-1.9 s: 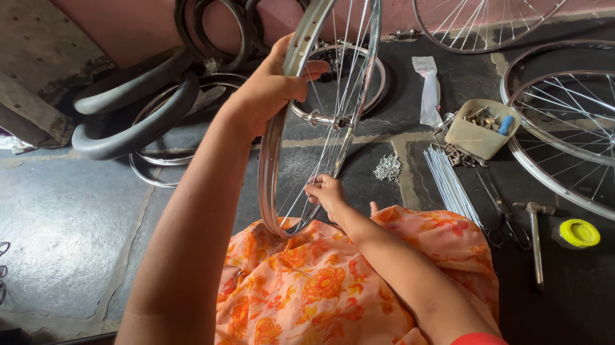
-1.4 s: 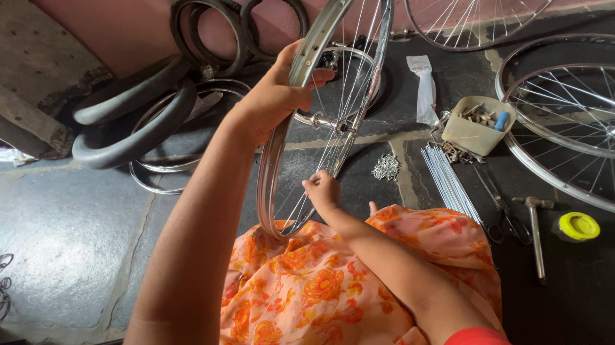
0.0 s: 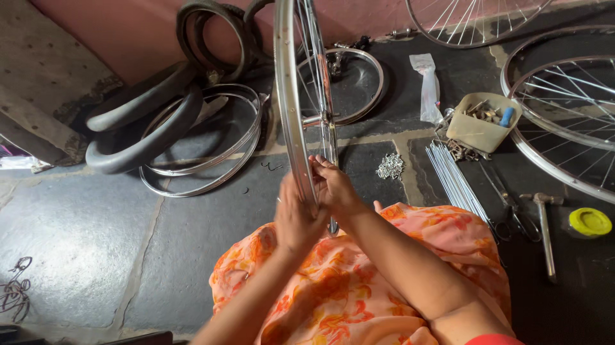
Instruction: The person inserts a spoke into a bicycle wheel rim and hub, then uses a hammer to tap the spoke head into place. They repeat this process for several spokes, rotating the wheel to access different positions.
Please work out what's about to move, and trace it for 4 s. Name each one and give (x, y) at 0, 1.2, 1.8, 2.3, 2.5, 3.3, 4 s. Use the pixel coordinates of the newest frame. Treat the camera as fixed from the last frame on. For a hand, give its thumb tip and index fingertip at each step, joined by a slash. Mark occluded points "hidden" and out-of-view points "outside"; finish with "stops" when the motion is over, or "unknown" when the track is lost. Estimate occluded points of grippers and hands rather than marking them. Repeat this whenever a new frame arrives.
silver spoked bicycle wheel, partly laced: (307, 115) (288, 144) (300, 142) (322, 138) (334, 132) (346, 125) (332, 133)
left hand: (319, 199)/(297, 159) (268, 230)/(257, 154) (281, 241)/(274, 157) (346, 189)/(331, 132) (359, 180)/(338, 124) (356, 133)/(360, 146) (339, 152)/(343, 151)
right hand: (317, 165)/(314, 158) (380, 187)/(379, 185) (384, 185)/(380, 182) (383, 226)/(378, 212) (360, 271)/(359, 264) (351, 259)/(350, 255) (395, 226)/(392, 218)

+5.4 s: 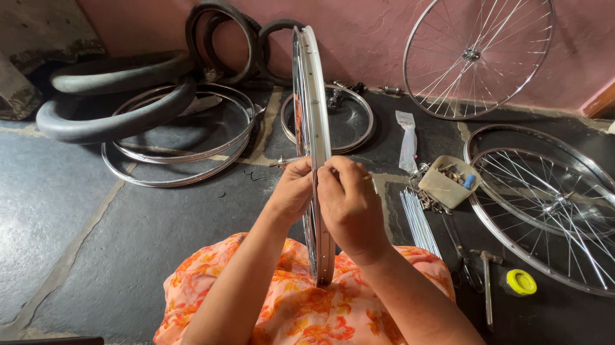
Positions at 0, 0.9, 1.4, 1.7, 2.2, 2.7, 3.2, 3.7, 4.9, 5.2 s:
left hand: (318, 171)/(326, 167) (311, 171)/(317, 170) (315, 167)/(321, 168) (318, 169)/(327, 155) (331, 168)/(344, 162) (331, 169)/(344, 163) (325, 180)/(336, 168) (328, 170)/(342, 162) (326, 170)/(334, 169) (320, 175)/(335, 160)
right hand: (325, 176)/(323, 170) (321, 182)/(318, 165) (322, 178)/(321, 161) (331, 189)/(327, 169) (340, 201)/(352, 173) (338, 225)/(355, 198) (336, 232)/(345, 205) (335, 233)/(341, 208) (332, 236)/(333, 212) (330, 237)/(330, 213)

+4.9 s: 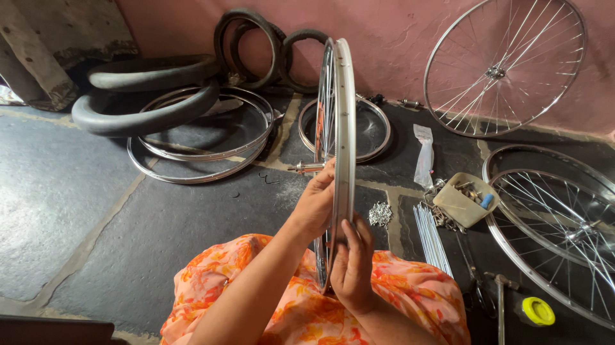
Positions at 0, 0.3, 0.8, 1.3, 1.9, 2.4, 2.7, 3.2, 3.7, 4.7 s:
left hand: (343, 178)/(351, 178) (336, 182)/(353, 169) (338, 184)/(350, 171) (339, 181)/(348, 178) (332, 181)/(340, 185) (327, 183)/(330, 189) (328, 186)/(330, 189) (331, 191)/(335, 196) (328, 201)/(334, 200) (339, 200)/(346, 200)
right hand: (344, 244)/(347, 221) (342, 245)/(344, 221) (343, 245)/(345, 222) (346, 239)/(352, 214) (344, 221)/(349, 185) (340, 228)/(342, 190) (344, 230)/(347, 193) (346, 242)/(349, 205) (337, 250)/(342, 213) (354, 221)/(356, 199)

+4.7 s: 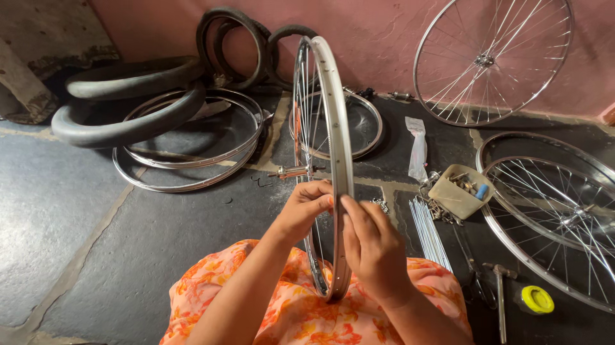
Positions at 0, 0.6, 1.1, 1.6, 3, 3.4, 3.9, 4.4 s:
right hand: (348, 220)/(348, 198) (347, 205)/(346, 193) (345, 202)/(346, 188) (341, 202)/(342, 185) (346, 199)/(344, 186) (345, 200)/(345, 187) (345, 200)/(344, 187) (344, 204)/(339, 188)

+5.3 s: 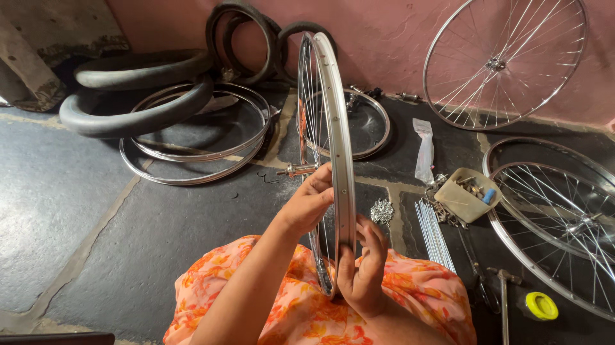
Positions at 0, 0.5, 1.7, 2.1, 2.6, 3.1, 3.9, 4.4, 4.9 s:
metal-handled hammer: (504, 303) (504, 303) (523, 275) (406, 249) (391, 229) (379, 234) (421, 222) (426, 228) (395, 232)
left hand: (337, 190)/(346, 180) (331, 187)/(340, 186) (336, 185)/(345, 181) (345, 179)/(357, 175) (349, 180)/(361, 176) (349, 181)/(361, 178) (349, 183)/(358, 183) stops
right hand: (348, 248)/(368, 226) (389, 263)/(401, 239) (492, 302)/(496, 304) (415, 297)/(410, 292) (410, 292)/(406, 289) (403, 303)/(396, 303) (435, 284)/(449, 261) (431, 279)/(446, 262) (439, 273)/(435, 264)

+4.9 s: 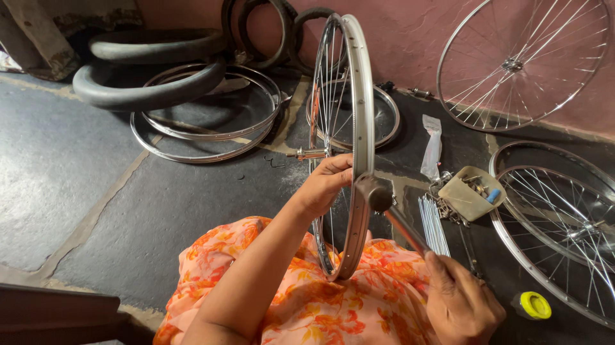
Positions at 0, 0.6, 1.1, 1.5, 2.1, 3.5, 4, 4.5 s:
silver spoked bicycle wheel, partly laced: (341, 149) (342, 149) (344, 149) (343, 150) (342, 150) (338, 151) (321, 140) (306, 133)
metal-handled hammer: (402, 223) (422, 200) (437, 193) (423, 193) (420, 201) (499, 344) stops
left hand: (356, 174)/(366, 173) (358, 174)/(369, 174) (361, 174)/(371, 174) (362, 175)/(372, 176) (359, 176)/(369, 177) (348, 176)/(361, 172) (337, 183)/(325, 135) (284, 104)/(309, 65)
right hand: (440, 268)/(438, 259) (480, 237)/(472, 218) (501, 220)/(489, 202) (505, 222)/(482, 203) (495, 227)/(476, 207) outside/(490, 344) (464, 337)/(482, 336) (404, 251)/(402, 241)

